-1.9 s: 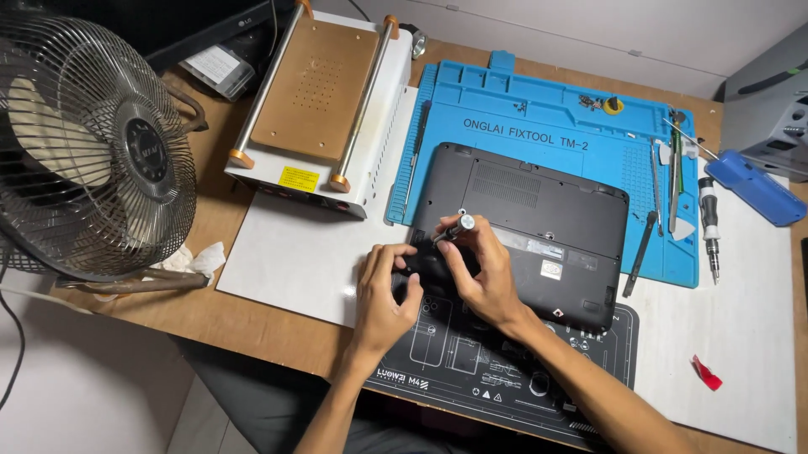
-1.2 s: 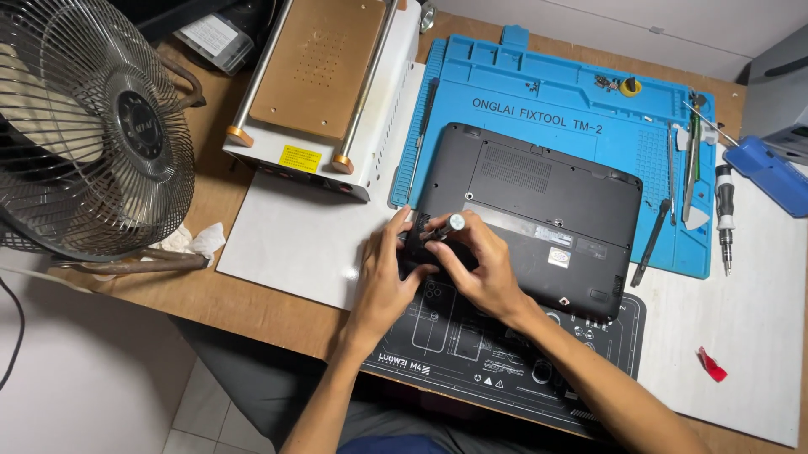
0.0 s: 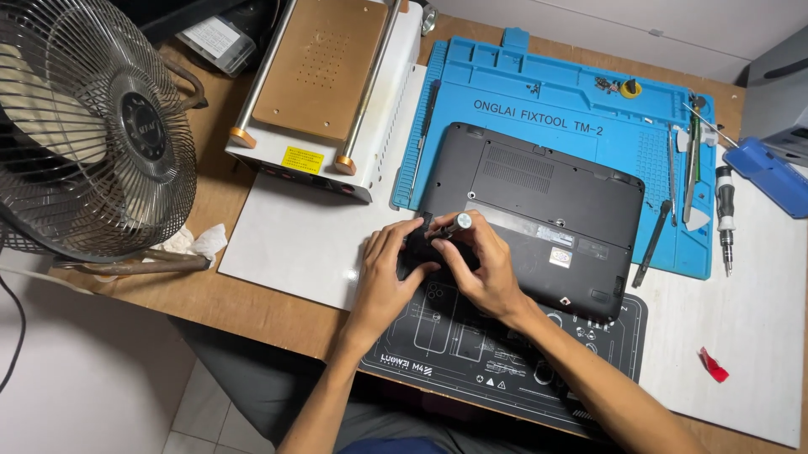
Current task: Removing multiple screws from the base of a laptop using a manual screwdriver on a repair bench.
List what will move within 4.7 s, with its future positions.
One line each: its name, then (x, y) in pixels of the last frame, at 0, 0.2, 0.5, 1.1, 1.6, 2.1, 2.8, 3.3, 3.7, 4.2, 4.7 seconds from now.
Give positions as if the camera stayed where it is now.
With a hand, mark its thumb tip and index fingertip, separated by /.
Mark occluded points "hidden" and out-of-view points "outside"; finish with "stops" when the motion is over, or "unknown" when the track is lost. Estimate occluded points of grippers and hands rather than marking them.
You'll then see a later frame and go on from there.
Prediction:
black precision screwdriver with silver cap: (454, 226) (449, 229) (438, 241) (421, 240) (420, 239) (416, 246) (426, 241) (421, 242) (424, 238) (424, 241) (422, 245)
left hand: (439, 268)/(422, 223) (438, 267)/(423, 222) (433, 270)/(420, 221) (426, 271)/(416, 218) (425, 272)/(420, 221) (427, 272)/(419, 218) (416, 263)/(419, 239) (417, 261)/(418, 246) (418, 256)/(418, 249) (416, 259)/(415, 253) (418, 260)/(415, 254)
right hand: (437, 241)/(437, 224) (433, 244)/(434, 226) (426, 255)/(426, 239) (421, 256)/(428, 232) (417, 252)/(415, 231) (413, 262)/(415, 239) (415, 258)/(421, 232) (419, 260)/(421, 239) (417, 258)/(420, 230) (418, 260)/(419, 236) (419, 260)/(421, 240)

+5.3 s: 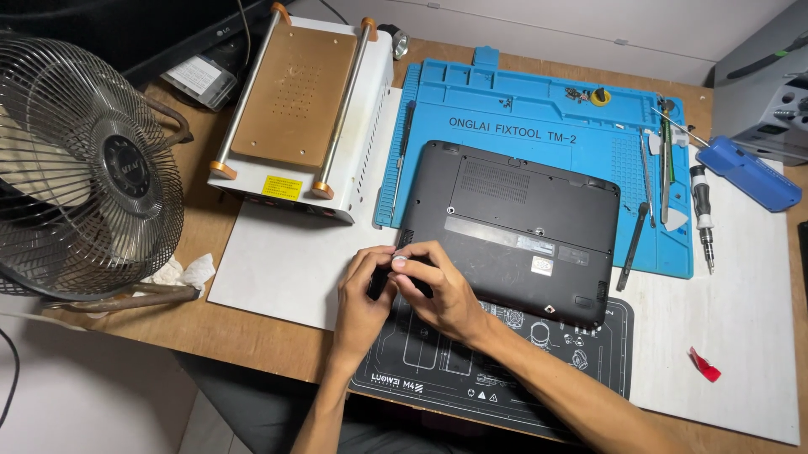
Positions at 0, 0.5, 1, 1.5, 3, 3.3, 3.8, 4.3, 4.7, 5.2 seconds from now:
black precision screwdriver with silver cap: (399, 262) (404, 260) (403, 261) (403, 261) (518, 277) (526, 278) (492, 283) (494, 281) (491, 282) (483, 286)
left hand: (398, 277)/(397, 271) (400, 277)/(396, 270) (401, 275)/(399, 268) (399, 278)/(396, 270) (398, 267)/(397, 267) (400, 266)/(398, 266) (431, 220)/(428, 222) (499, 101)/(503, 104) (494, 127)/(498, 119) (470, 130)/(474, 130)
right hand: (396, 278)/(394, 259) (396, 278)/(401, 254) (397, 278)/(396, 256) (397, 279)/(397, 258) (496, 281)/(531, 279) (504, 285)/(547, 276) (475, 293)/(507, 279) (477, 295)/(511, 284) (475, 296)/(509, 285) (465, 293)/(498, 283)

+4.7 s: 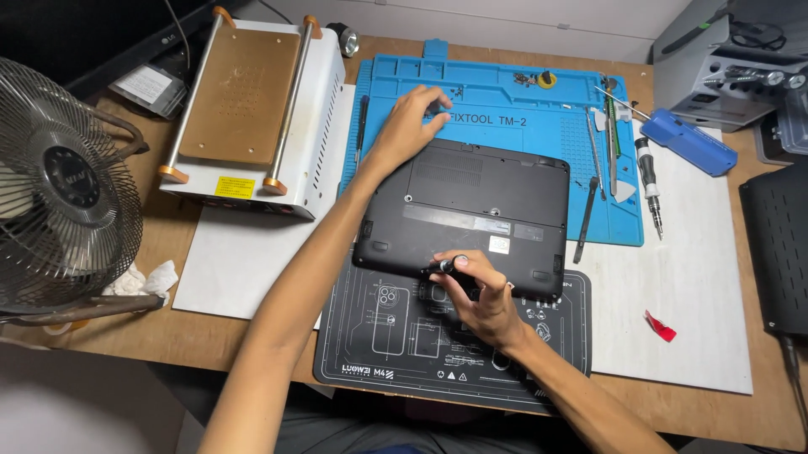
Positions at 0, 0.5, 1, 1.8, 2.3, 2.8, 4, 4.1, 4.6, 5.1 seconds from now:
black precision screwdriver with silver cap: (447, 265) (441, 270) (431, 266) stops
left hand: (447, 116)/(450, 108) (422, 119)/(426, 119) (415, 119)/(422, 120) (415, 122)/(420, 129) stops
right hand: (435, 280)/(461, 265) (426, 278)/(453, 264) (422, 275)/(437, 263) (424, 282)/(431, 277) (422, 283)/(431, 272) stops

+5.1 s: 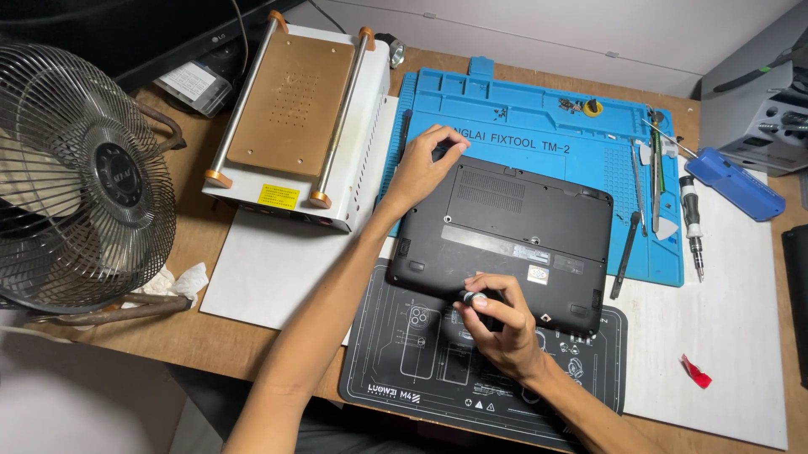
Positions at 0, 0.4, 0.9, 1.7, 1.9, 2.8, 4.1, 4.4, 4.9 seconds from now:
left hand: (464, 144)/(468, 150) (463, 144)/(467, 150) (463, 144)/(467, 151) (464, 144)/(467, 151) (464, 144)/(468, 151) (463, 143)/(468, 151) (464, 144)/(468, 150) (465, 142)/(472, 142) (488, 173)/(492, 169)
right hand: (464, 308)/(482, 300) (470, 308)/(484, 295) (465, 308)/(484, 298) (467, 307)/(485, 293) (469, 307)/(484, 294) (466, 306)/(483, 297) (468, 306)/(486, 292) (466, 305)/(483, 290) (472, 306)/(497, 287)

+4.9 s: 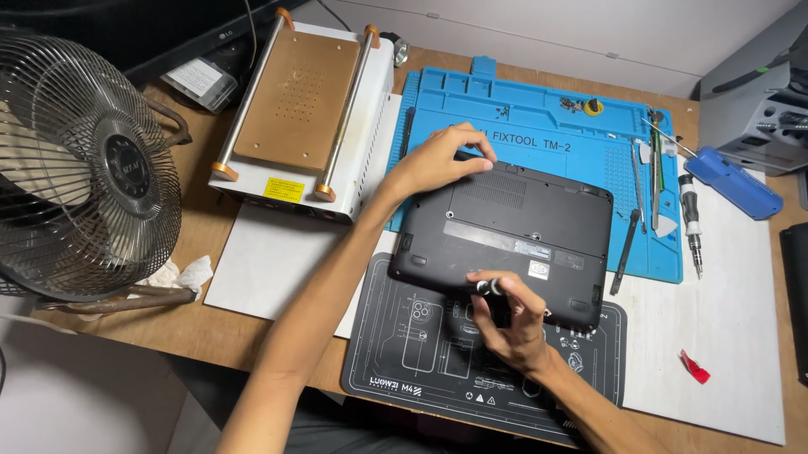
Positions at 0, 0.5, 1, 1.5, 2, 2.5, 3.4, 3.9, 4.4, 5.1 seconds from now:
black precision screwdriver with silver cap: (486, 288) (526, 294) (524, 294) (525, 295) (525, 295) (532, 291) (602, 291) (586, 306) (578, 314) (577, 315)
left hand: (489, 168)/(493, 164) (495, 257)/(501, 259) (492, 259)/(497, 262) (492, 261)/(497, 261) (492, 261)/(496, 259) (497, 256)/(501, 254) (498, 234)/(501, 232) (502, 231)/(502, 230) (500, 136)/(499, 139) (501, 138)/(500, 128)
right hand: (473, 299)/(498, 280) (510, 288)/(524, 288) (510, 286)/(520, 286) (509, 286)/(520, 285) (509, 286)/(520, 287) (517, 285)/(529, 284) (582, 293)/(639, 298) (568, 313)/(617, 306) (557, 314)/(604, 315) (552, 316)/(600, 320)

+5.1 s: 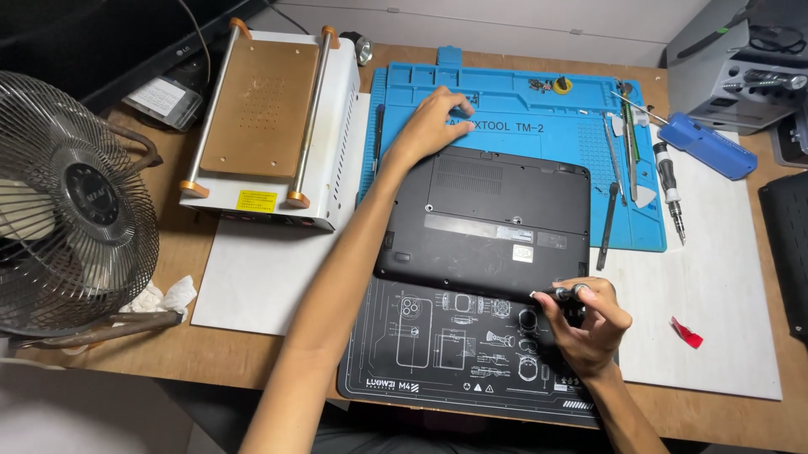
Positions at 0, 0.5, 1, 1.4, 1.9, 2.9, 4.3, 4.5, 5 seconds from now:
left hand: (474, 126)/(473, 117) (468, 132)/(467, 128) (466, 131)/(464, 131) (465, 131)/(464, 131) (465, 132)/(464, 130) (469, 137)/(468, 137) (591, 272)/(582, 248) (591, 276)/(584, 247) (604, 287)/(590, 253)

